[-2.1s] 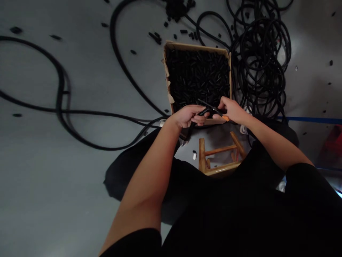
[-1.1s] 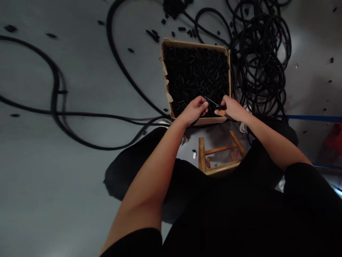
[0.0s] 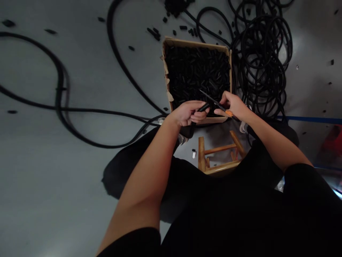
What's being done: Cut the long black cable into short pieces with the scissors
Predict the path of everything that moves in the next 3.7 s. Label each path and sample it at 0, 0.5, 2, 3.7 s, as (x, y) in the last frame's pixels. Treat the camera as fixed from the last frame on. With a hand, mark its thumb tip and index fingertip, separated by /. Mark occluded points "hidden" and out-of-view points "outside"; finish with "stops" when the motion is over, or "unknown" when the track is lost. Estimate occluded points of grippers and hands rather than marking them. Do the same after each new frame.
orange and black scissors: (218, 105) (218, 109) (220, 109) (241, 90)
long black cable: (194, 121) (199, 114) (200, 122) (151, 88)
left hand: (209, 104)/(207, 112) (205, 97)/(200, 97) (210, 100)/(209, 107) (158, 91)/(159, 89)
right hand: (211, 115)/(223, 104) (220, 115)/(223, 107) (210, 116)/(222, 105) (235, 95)/(245, 90)

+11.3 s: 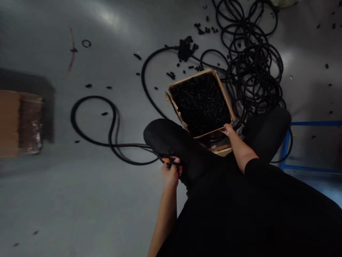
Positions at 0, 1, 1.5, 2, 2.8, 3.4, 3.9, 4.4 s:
cardboard box of cable pieces: (200, 104) (201, 106) (203, 103) (201, 101) (202, 101) (201, 98) (200, 99) (196, 96)
right hand: (224, 120)/(223, 122) (225, 121)/(225, 123) (216, 122)/(214, 124) (215, 122)/(213, 124) (216, 118)/(215, 120) (218, 117)/(217, 120) (218, 120)/(218, 122) (213, 119)/(212, 121)

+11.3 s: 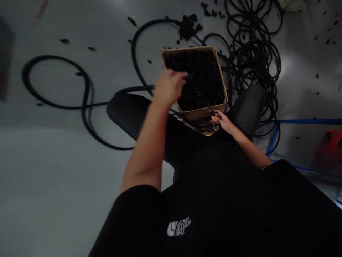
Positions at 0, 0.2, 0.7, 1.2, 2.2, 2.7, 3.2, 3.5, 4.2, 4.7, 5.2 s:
orange and black scissors: (213, 114) (216, 116) (211, 117) (208, 112) (204, 104) stops
long black cable: (155, 87) (198, 91) (195, 107) (195, 98) (189, 99) (192, 99) (193, 102) (191, 105) (190, 99) (193, 102) (192, 105)
left hand: (192, 87)/(192, 82) (199, 95)/(200, 89) (199, 106)/(196, 102) (199, 100)/(197, 97) (196, 97)/(188, 97) (200, 99)/(193, 98) (199, 98)/(196, 101) (196, 97)/(194, 105) (198, 101)/(189, 97) (201, 100)/(194, 101) (196, 96)/(195, 104)

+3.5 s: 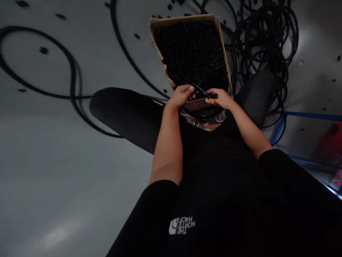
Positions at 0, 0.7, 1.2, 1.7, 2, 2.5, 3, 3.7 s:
long black cable: (191, 95) (189, 88) (193, 91) (192, 95) (193, 97) (192, 97) (196, 95) (193, 96)
left hand: (196, 87)/(194, 95) (199, 90)/(189, 84) (202, 89)/(194, 90) (196, 85)/(195, 94) (200, 86)/(196, 94) (202, 91)/(197, 95) (202, 94)/(197, 93) (197, 90)/(194, 89)

